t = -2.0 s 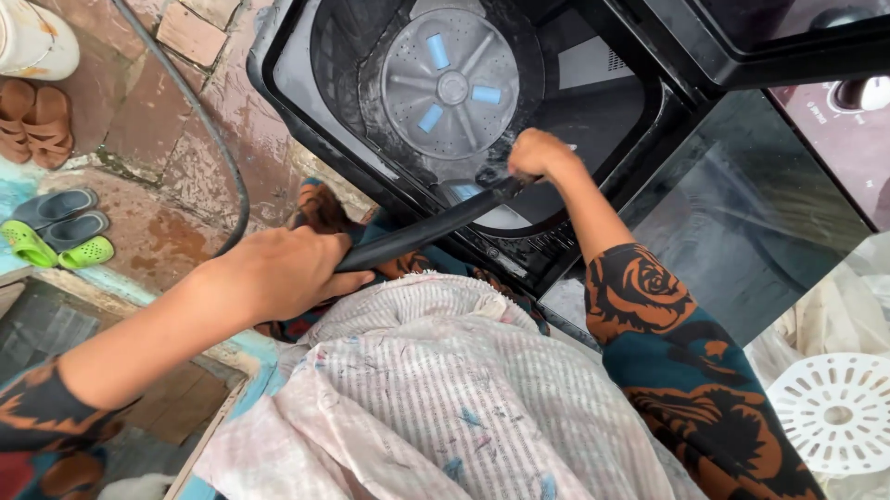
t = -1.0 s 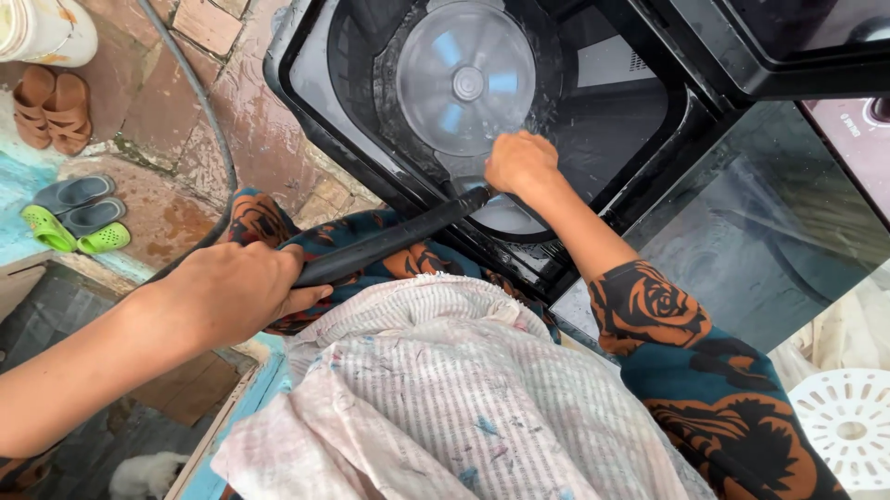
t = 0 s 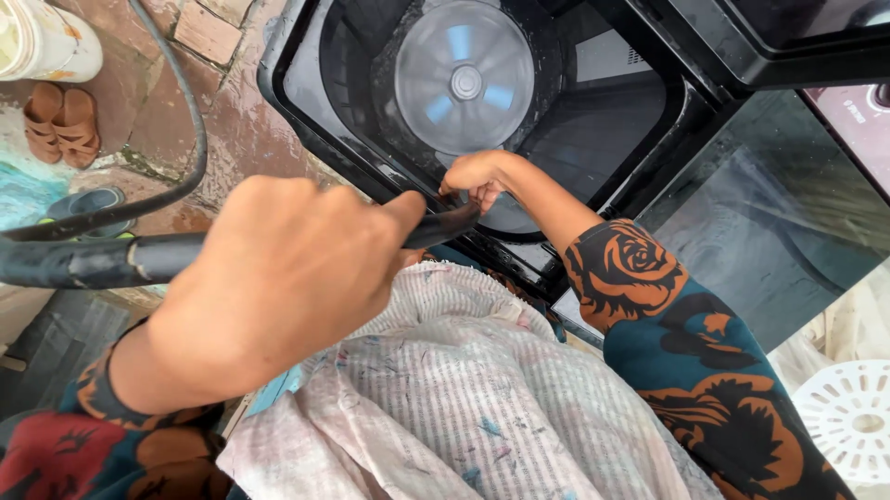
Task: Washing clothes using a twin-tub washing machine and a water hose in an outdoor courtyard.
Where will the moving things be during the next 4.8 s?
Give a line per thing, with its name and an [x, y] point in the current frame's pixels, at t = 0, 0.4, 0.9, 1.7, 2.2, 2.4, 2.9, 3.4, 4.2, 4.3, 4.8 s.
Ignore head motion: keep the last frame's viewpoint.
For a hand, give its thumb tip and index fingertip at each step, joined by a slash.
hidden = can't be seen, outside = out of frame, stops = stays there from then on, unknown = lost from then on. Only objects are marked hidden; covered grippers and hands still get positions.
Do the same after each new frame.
black water hose: [167, 258] [428, 251] [366, 218] [388, 174] [416, 197] [416, 200] [412, 195] [425, 191] [467, 220] stops
left hand: [402, 255]/[382, 217] [405, 302]/[378, 275] [367, 350]/[313, 297] [379, 275]/[347, 262] [384, 292]/[363, 267] [385, 290]/[364, 268] [382, 287]/[361, 264] [390, 280]/[370, 254] [430, 287]/[411, 266] stops
right hand: [444, 192]/[455, 197] [432, 178]/[438, 181] [345, 94]/[342, 67] [401, 12]/outside outside outside outside [514, 14]/[515, 5] [551, 125]/[557, 121] [548, 127]/[554, 121] [551, 119]/[560, 113]

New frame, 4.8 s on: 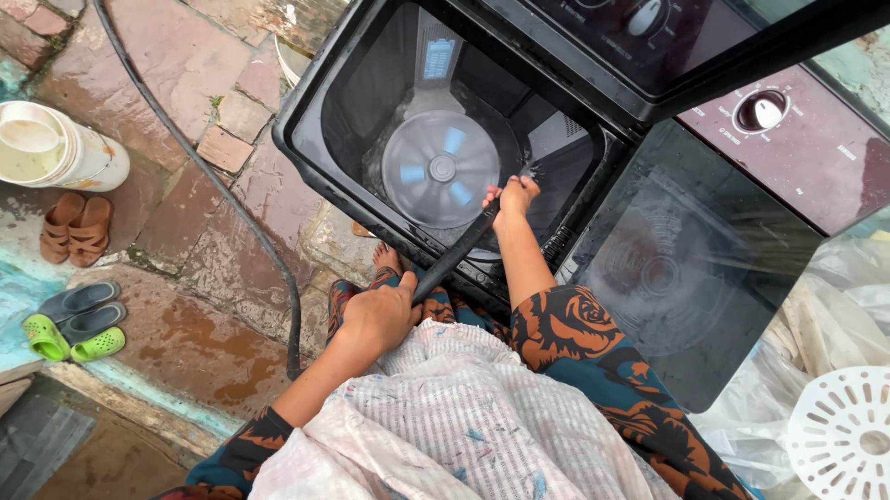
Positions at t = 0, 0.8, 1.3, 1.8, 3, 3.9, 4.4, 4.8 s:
black water hose: [446, 260] [435, 249] [440, 247] [436, 249] [430, 244] [467, 164] [468, 156] [467, 147]
left hand: [419, 306]/[401, 292] [405, 312]/[384, 297] [409, 314]/[386, 297] [409, 313]/[385, 298] [402, 315]/[379, 287] [467, 194]/[455, 164] [463, 191]/[454, 159] [458, 186]/[450, 151]
right hand: [513, 180]/[520, 176] [505, 137]/[495, 125] [492, 127]/[486, 131] [495, 137]/[482, 132] [488, 113]/[494, 116] [478, 126]/[471, 137] [492, 118]/[488, 95] [481, 111]/[476, 82]

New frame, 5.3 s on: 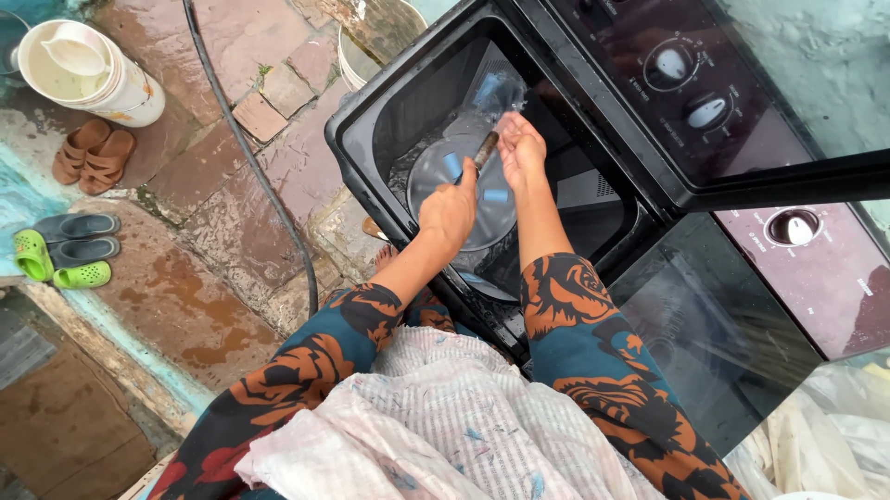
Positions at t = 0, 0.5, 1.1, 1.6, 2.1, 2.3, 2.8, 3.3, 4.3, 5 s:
black water hose: [480, 156] [454, 154] [456, 163] [496, 217] [524, 241] [519, 242] [515, 232] [518, 238] [503, 219] [480, 261]
left hand: [462, 198]/[464, 157] [454, 189]/[447, 144] [459, 194]/[452, 155] [494, 238]/[496, 206] [510, 265]/[519, 231] [507, 269]/[516, 230] [505, 258]/[510, 224] [507, 260]/[515, 228] [475, 239]/[492, 208] [431, 295]/[478, 251]
right hand: [508, 135]/[509, 108] [467, 120]/[481, 112] [477, 133]/[488, 128] [518, 195]/[523, 196] [540, 227]/[542, 227] [536, 226]/[540, 225] [530, 214]/[532, 215] [533, 222]/[539, 221] [531, 211]/[525, 213] [487, 261]/[473, 266]

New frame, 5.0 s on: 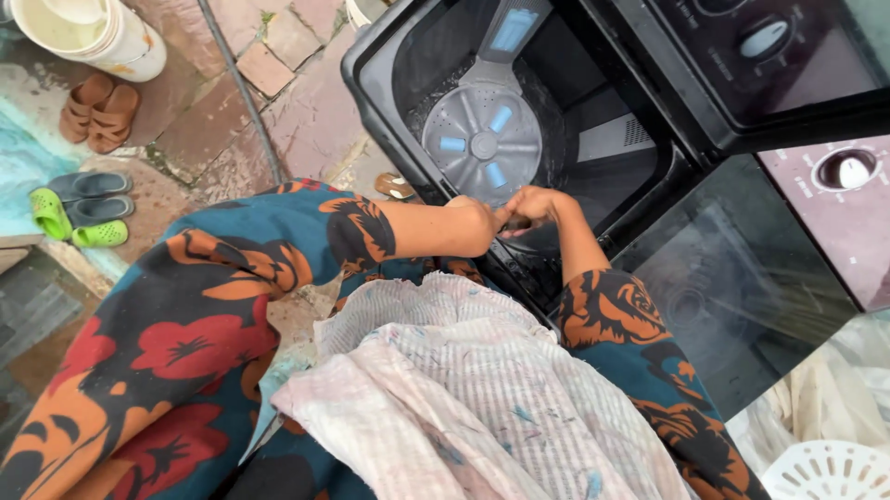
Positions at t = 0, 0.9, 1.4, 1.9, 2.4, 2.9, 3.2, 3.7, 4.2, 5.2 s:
black water hose: [506, 219] [500, 218] [467, 281] [484, 347] [497, 351] [438, 292] [412, 255] [374, 214] [304, 160] outside
left hand: [457, 254]/[505, 208] [452, 250]/[485, 205] [423, 317]/[446, 275] [442, 369]/[469, 335] [455, 369]/[487, 336] [406, 328]/[421, 284] [381, 298]/[392, 252] [348, 261]/[360, 213] [273, 191]/[299, 141] outside
right hand: [511, 220]/[497, 225] [547, 195]/[541, 183] [502, 211]/[502, 195] [511, 333]/[525, 323] [544, 353]/[550, 339] [469, 278]/[473, 264] [429, 247]/[444, 226] [394, 198]/[396, 189] [338, 132]/[347, 128] outside

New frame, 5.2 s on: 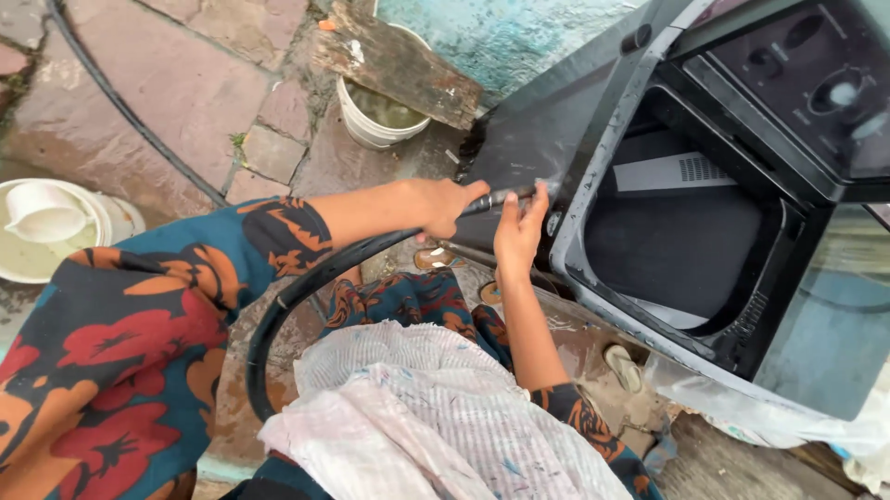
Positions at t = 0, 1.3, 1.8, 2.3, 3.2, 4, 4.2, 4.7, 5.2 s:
black water hose: [369, 247] [476, 352] [561, 440] [607, 458] [626, 443] [597, 433] [598, 432] [603, 435] [597, 440]
left hand: [436, 227]/[485, 191] [448, 389]/[462, 342] [536, 465]/[561, 427] [631, 483]/[621, 452] [632, 452]/[616, 444] [596, 436]/[591, 436] [598, 435]/[592, 439] [600, 440]/[597, 443] [590, 439]/[582, 415]
right hand: [512, 198]/[540, 183] [488, 326]/[482, 321] [583, 418]/[595, 410] [625, 427]/[627, 422] [638, 418]/[638, 414] [614, 402]/[612, 399] [616, 403]/[614, 401] [621, 405]/[621, 403] [624, 413]/[624, 409]

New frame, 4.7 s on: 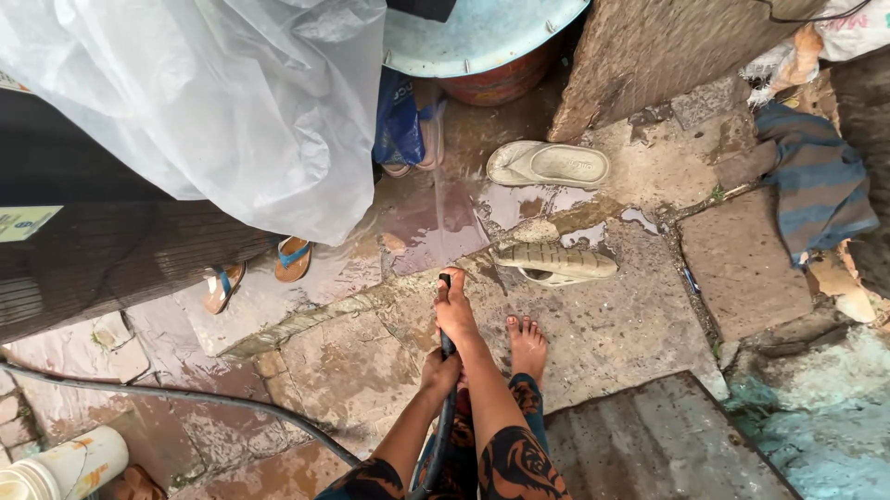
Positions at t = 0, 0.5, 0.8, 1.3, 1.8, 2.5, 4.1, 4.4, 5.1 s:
black water hose: [448, 347] [456, 358] [477, 361] [481, 361] [451, 280] [496, 260] [563, 294] [537, 286] [461, 423]
left hand: [457, 355]/[464, 361] [469, 356]/[442, 328] [487, 366]/[475, 359] [495, 365]/[487, 358] [472, 285]/[451, 287] [515, 271]/[496, 280] [584, 299]/[536, 288] [558, 296]/[521, 304] [491, 332]/[474, 347]
right hand: [446, 277]/[453, 269] [456, 286]/[461, 276] [484, 291]/[490, 283] [495, 292]/[498, 288] [543, 273]/[553, 254] [751, 231]/[762, 214] unknown

